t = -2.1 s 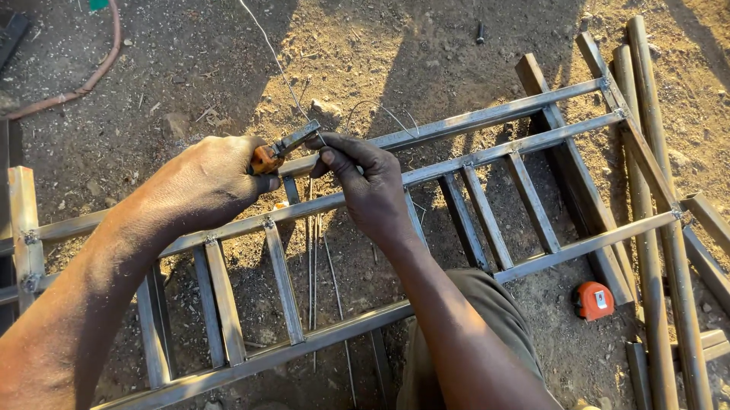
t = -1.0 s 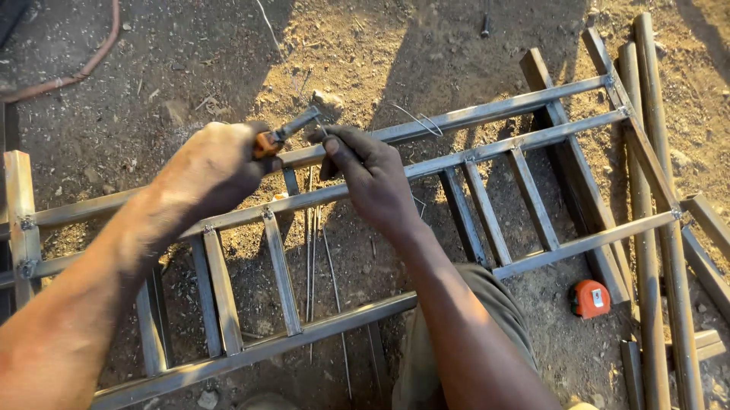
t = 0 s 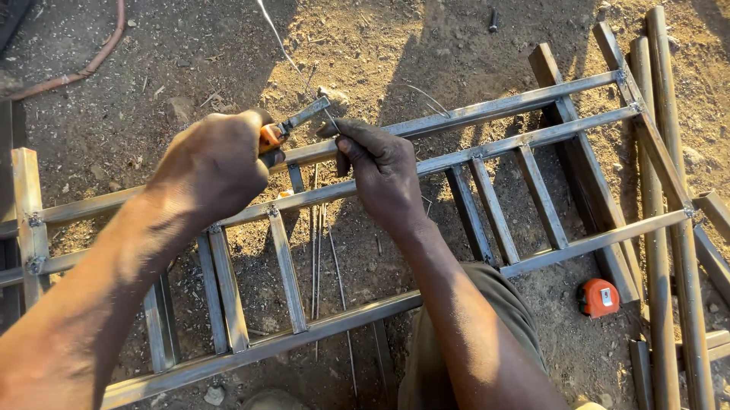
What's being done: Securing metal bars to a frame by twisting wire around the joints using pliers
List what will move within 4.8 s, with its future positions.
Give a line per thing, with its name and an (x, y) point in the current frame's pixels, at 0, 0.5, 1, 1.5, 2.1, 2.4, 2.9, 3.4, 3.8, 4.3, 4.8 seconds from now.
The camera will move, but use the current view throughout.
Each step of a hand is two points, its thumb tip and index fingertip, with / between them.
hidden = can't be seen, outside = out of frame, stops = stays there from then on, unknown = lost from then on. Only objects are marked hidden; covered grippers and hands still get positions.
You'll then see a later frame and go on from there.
orange-handled pliers: (283, 129) (299, 146) (280, 138) (266, 119) (280, 135) (279, 137) (292, 132) (302, 147) (277, 106) (291, 109) (296, 124)
long thin metal wire: (317, 97) (327, 116) (317, 109) (307, 85) (310, 101) (311, 99) (323, 99) (326, 120) (320, 69) (327, 70) (347, 86)
left hand: (241, 151)/(261, 152) (279, 143)/(269, 144) (261, 159)/(262, 148) (261, 160)/(245, 159) (277, 175)/(260, 172) (275, 178)/(257, 178) (283, 151)/(264, 142) (279, 177)/(276, 153) (275, 135)/(262, 140) (234, 149)/(261, 148) (251, 160)/(251, 156)
right hand: (339, 141)/(323, 129) (346, 156)/(326, 156) (323, 161)/(311, 147) (340, 142)/(322, 118) (338, 142)/(323, 123) (340, 143)/(327, 121) (347, 136)/(326, 126) (360, 134)/(347, 124) (346, 137)/(312, 112) (347, 146)/(325, 116) (360, 143)/(355, 107)

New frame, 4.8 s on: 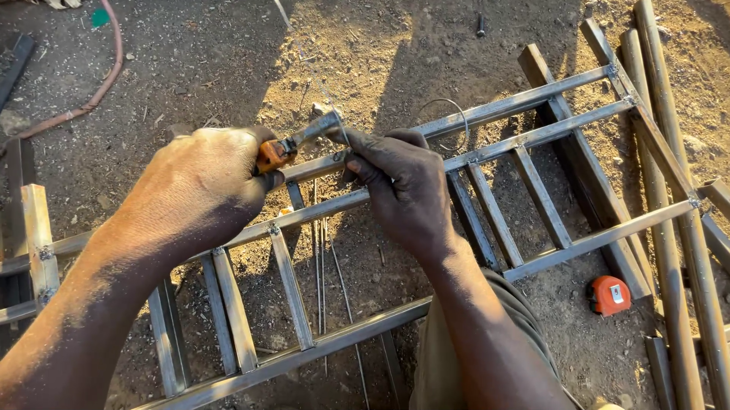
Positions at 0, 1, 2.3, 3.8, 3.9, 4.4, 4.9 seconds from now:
orange-handled pliers: (287, 146) (268, 134) (284, 168) (280, 157) (262, 151) (283, 170) (290, 165)
long thin metal wire: (332, 107) (303, 106) (312, 122) (308, 119) (290, 113) (303, 121) (311, 118)
left hand: (245, 183)/(246, 180) (238, 152)/(246, 154) (279, 190)/(276, 185) (269, 186)/(269, 192) (272, 180)/(257, 189) (293, 204)/(273, 208) (293, 188)/(284, 179)
right hand: (349, 161)/(342, 126) (335, 176)/(317, 148) (331, 170)/(319, 162) (319, 170)/(314, 157) (320, 172)/(315, 162) (333, 160)/(315, 150) (333, 157)/(313, 158)

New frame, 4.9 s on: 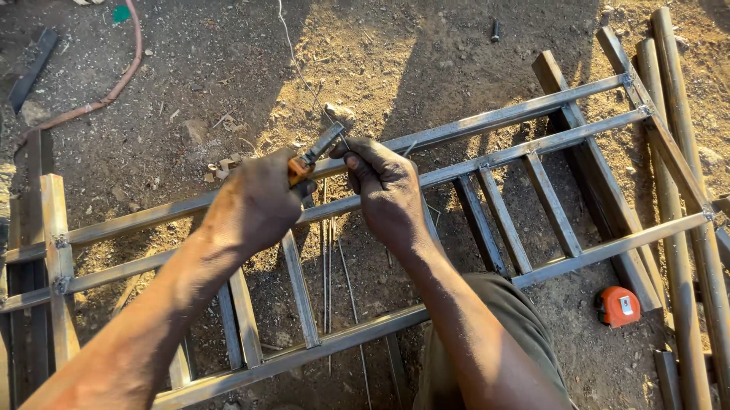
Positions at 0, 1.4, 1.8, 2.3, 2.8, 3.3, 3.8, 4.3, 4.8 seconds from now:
orange-handled pliers: (306, 163) (303, 167) (306, 174) (307, 172) (320, 183) (295, 159) (279, 147) (293, 164) (304, 166)
long thin metal wire: (330, 117) (329, 122) (330, 128) (326, 124) (336, 141) (315, 114) (302, 102) (321, 117) (327, 126)
left hand: (308, 186)/(299, 177) (304, 199)/(303, 193) (305, 202)/(302, 192) (295, 191)/(298, 192) (292, 191)/(293, 194) (300, 178)/(290, 171) (283, 171)/(277, 167) (290, 192)/(291, 188) (298, 190)/(294, 174)
right hand: (349, 157)/(330, 157) (348, 154)/(334, 140) (347, 158)/(336, 151) (352, 164)/(337, 151) (358, 180)/(343, 168) (338, 169)/(332, 144) (339, 166)/(331, 149) (343, 158)/(330, 146) (345, 162)/(332, 154)

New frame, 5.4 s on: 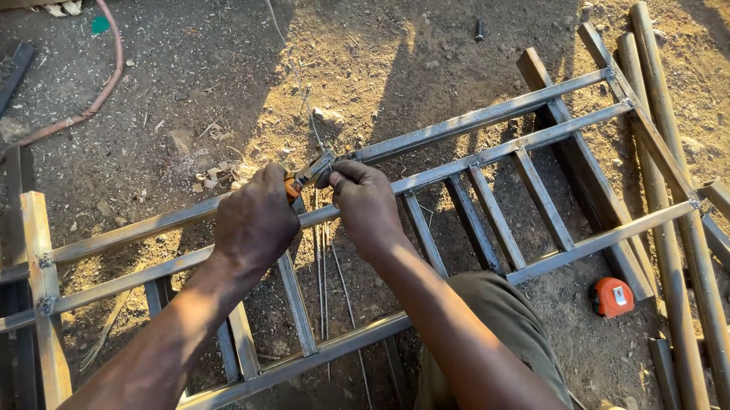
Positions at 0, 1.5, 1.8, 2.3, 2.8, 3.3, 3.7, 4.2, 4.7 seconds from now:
orange-handled pliers: (300, 181) (280, 152) (279, 161) (280, 162) (284, 168) (293, 157) (301, 167) (295, 148) (282, 155)
long thin metal wire: (317, 137) (305, 99) (303, 105) (306, 110) (312, 110) (322, 113) (315, 135) (326, 98) (290, 107)
left hand: (283, 196)/(281, 185) (316, 178)/(310, 201) (290, 194)/(275, 201) (299, 198)/(269, 198) (301, 204)/(282, 205) (293, 173)/(283, 165) (293, 175)/(281, 186) (280, 155)/(281, 150) (290, 190)/(283, 194)
right hand: (336, 177)/(321, 172) (321, 165)/(305, 154) (332, 165)/(310, 157) (337, 168)/(318, 156) (338, 167)/(321, 154) (350, 152)/(336, 160) (359, 148)/(343, 153) (430, 123)/(357, 121) (358, 176)/(328, 162)

